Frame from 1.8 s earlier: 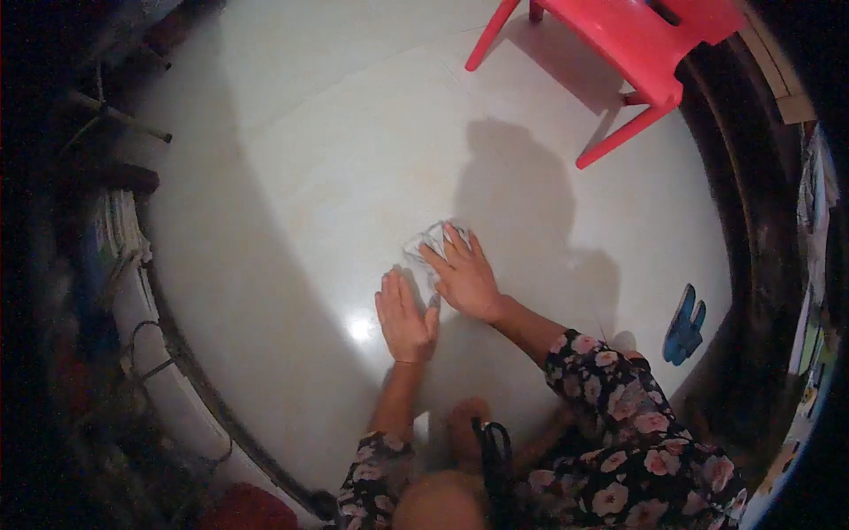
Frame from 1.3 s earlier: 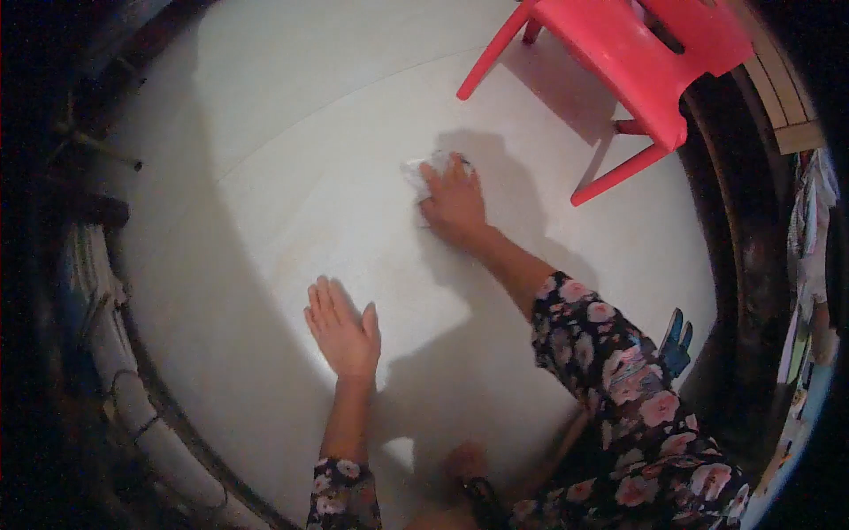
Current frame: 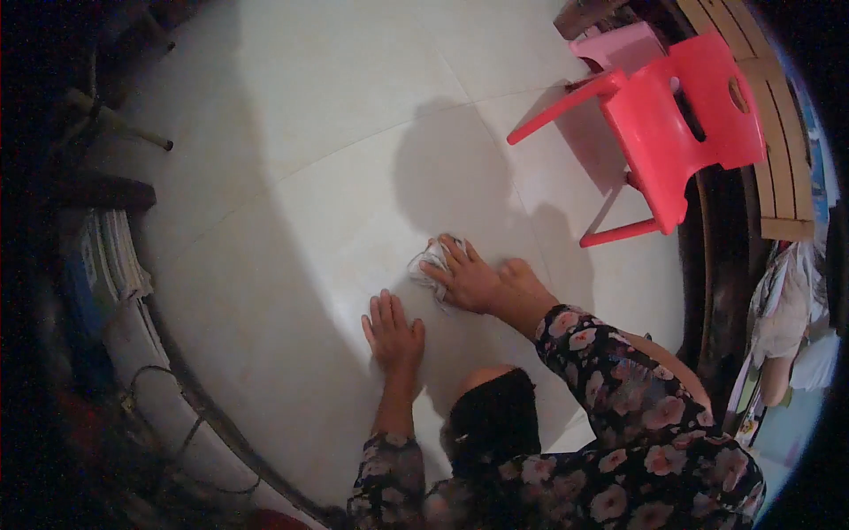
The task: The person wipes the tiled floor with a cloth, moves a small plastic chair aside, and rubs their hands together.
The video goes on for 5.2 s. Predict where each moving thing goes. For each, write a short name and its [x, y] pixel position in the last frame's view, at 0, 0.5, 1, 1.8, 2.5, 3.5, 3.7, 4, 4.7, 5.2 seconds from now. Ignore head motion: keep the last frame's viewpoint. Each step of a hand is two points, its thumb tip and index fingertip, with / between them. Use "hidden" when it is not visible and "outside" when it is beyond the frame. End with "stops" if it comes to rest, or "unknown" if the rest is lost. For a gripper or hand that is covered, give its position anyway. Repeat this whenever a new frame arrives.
white cleaning cloth: [439, 265] [428, 178] [418, 302] [437, 383] [501, 359] [439, 213] [470, 283] [524, 177] [516, 164] [452, 267]
left hand: [416, 322]/[391, 297] [427, 325]/[408, 297] [505, 347]/[483, 331] [500, 402]/[490, 386] [484, 404]/[472, 387] [461, 362]/[453, 333] [458, 358]/[449, 331] [455, 360]/[449, 334] [448, 372]/[444, 346] [449, 372]/[442, 345]
right hand: [443, 292]/[425, 261] [427, 213]/[417, 173] [451, 318]/[416, 310] [469, 383]/[446, 394] [531, 359]/[509, 375] [449, 239]/[426, 215] [492, 305]/[464, 296] [523, 206]/[511, 176] [515, 187]/[503, 160] [471, 290]/[446, 276]

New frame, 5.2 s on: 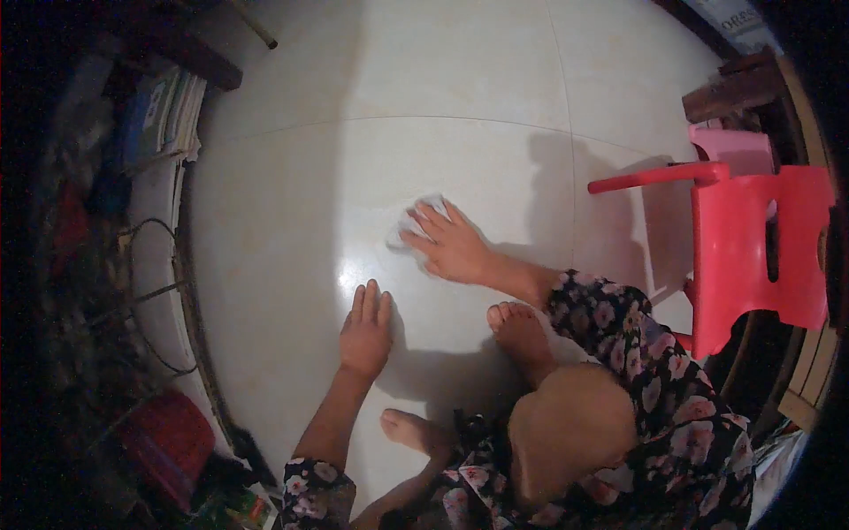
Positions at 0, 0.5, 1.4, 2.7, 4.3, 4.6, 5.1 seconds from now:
white cleaning cloth: [418, 224] [542, 106] [380, 122] [382, 302] [335, 308] [313, 306] [329, 341]
left hand: [377, 323]/[383, 296] [375, 322]/[382, 296] [382, 326]/[365, 289] [370, 367]/[363, 343] [402, 382]/[398, 366] [397, 387]/[395, 377] [371, 353]/[363, 334]
right hand: [428, 255]/[407, 227] [520, 119]/[531, 92] [376, 151]/[361, 122] [415, 317]/[380, 320] [366, 317]/[336, 322] [333, 321]/[302, 317] [347, 326]/[325, 320]

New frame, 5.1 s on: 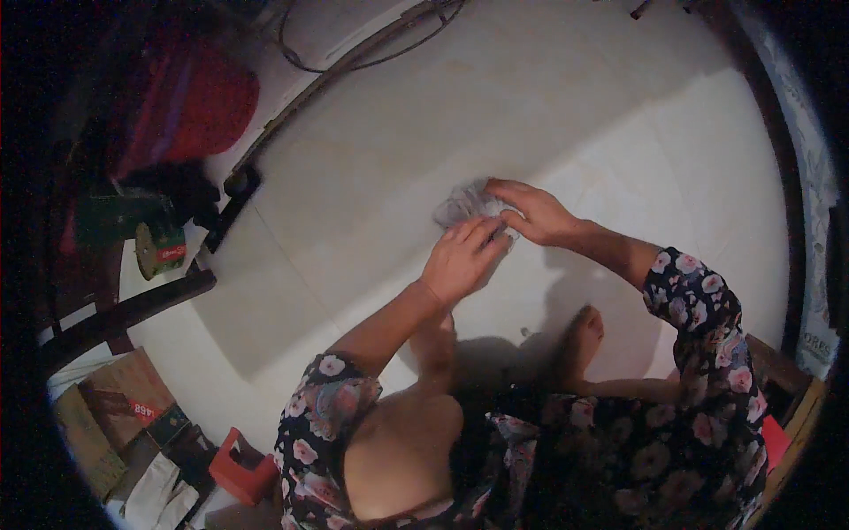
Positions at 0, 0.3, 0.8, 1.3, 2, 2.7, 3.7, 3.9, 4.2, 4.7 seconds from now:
white cleaning cloth: [468, 207] [482, 207] [397, 210] [398, 227] [406, 214] [315, 130] [434, 150] [513, 228] [460, 238] [495, 230]
left hand: [487, 257]/[506, 238] [493, 235]/[510, 207] [412, 233]/[405, 202] [408, 249]/[403, 217] [414, 238]/[416, 201] [321, 136]/[308, 117] [435, 168]/[449, 139] [506, 248]/[535, 234] [451, 263]/[481, 241] [493, 256]/[520, 232]
right hand: [504, 217]/[489, 190] [554, 233]/[542, 210] [551, 251]/[537, 219] [556, 261]/[545, 226] [552, 263]/[542, 230] [550, 270]/[540, 238] [545, 229]/[537, 197] [545, 219]/[536, 194] [549, 221]/[542, 200] [540, 214]/[531, 192]

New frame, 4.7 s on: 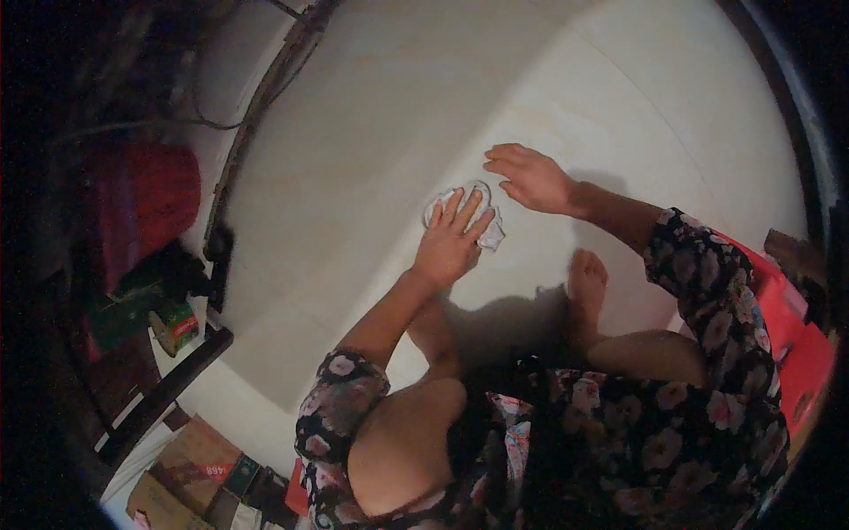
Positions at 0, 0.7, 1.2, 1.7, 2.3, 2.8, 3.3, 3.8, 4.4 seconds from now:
white cleaning cloth: [464, 216] [539, 108] [484, 287] [578, 116] [545, 192] [613, 126] [628, 116] [661, 113] [656, 107]
small red plastic chair: [792, 342] [792, 342] [792, 342] [792, 342] [792, 342] [792, 342] [792, 342] [792, 342] [806, 367]
left hand: [471, 242]/[490, 211] [432, 243]/[434, 223] [450, 255]/[454, 236] [446, 259]/[450, 242] [430, 268]/[435, 250] [476, 307]/[480, 285] [633, 260]/[642, 232] [583, 246]/[597, 228] [610, 236]/[624, 227]
right hand: [506, 187]/[489, 167] [542, 125]/[531, 102] [497, 315]/[482, 305] [583, 133]/[569, 115] [554, 223]/[534, 211] [602, 153]/[604, 131] [624, 141]/[614, 124] [652, 125]/[662, 105] [728, 275]/[728, 270]

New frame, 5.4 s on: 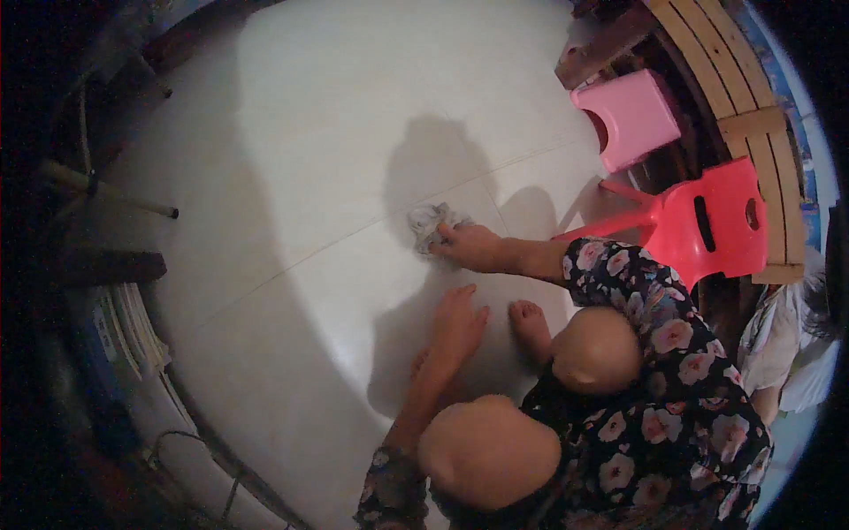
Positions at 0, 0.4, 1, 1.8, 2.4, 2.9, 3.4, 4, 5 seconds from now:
white cleaning cloth: [436, 229] [429, 219] [412, 263] [419, 168] [424, 155] [423, 113] [411, 141] [532, 120] [559, 103]
left hand: [487, 311]/[473, 285] [458, 308]/[442, 290] [425, 309]/[414, 294] [412, 306]/[399, 286] [404, 250]/[403, 233] [413, 245]/[414, 227] [391, 257]/[386, 247] [394, 228]/[396, 209] [396, 205]/[403, 182]
right hand: [448, 263]/[436, 247] [456, 229]/[443, 216] [441, 276]/[432, 276] [439, 193]/[430, 188] [434, 175]/[422, 170] [430, 134]/[417, 125] [419, 157]/[410, 152] [537, 137]/[539, 119] [560, 112]/[564, 104]

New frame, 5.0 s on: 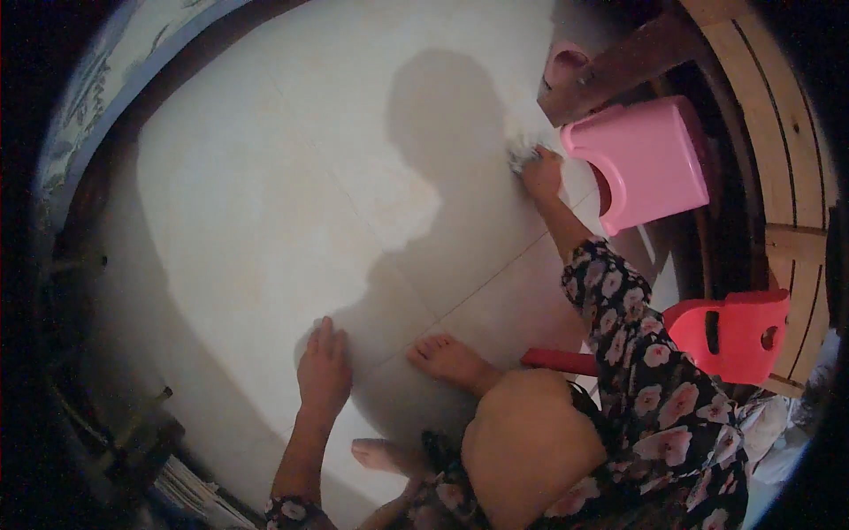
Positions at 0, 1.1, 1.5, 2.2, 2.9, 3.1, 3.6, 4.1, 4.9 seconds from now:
white cleaning cloth: [528, 159] [442, 124] [264, 191] [361, 223] [304, 229] [274, 314] [240, 312] [231, 285] [260, 228]
left hand: [339, 361]/[340, 335] [333, 403]/[325, 377] [354, 414]/[333, 378] [327, 417]/[316, 400] [298, 415]/[298, 411] [304, 402]/[296, 394] [303, 399]/[296, 392] [320, 415]/[317, 417] [360, 501]/[352, 492]
right hand: [531, 163]/[536, 148] [447, 126]/[449, 110] [284, 196]/[262, 195] [381, 235]/[361, 222] [308, 233]/[293, 220] [290, 319]/[272, 316] [259, 316]/[239, 314] [247, 279]/[230, 280] [272, 229]/[254, 222]

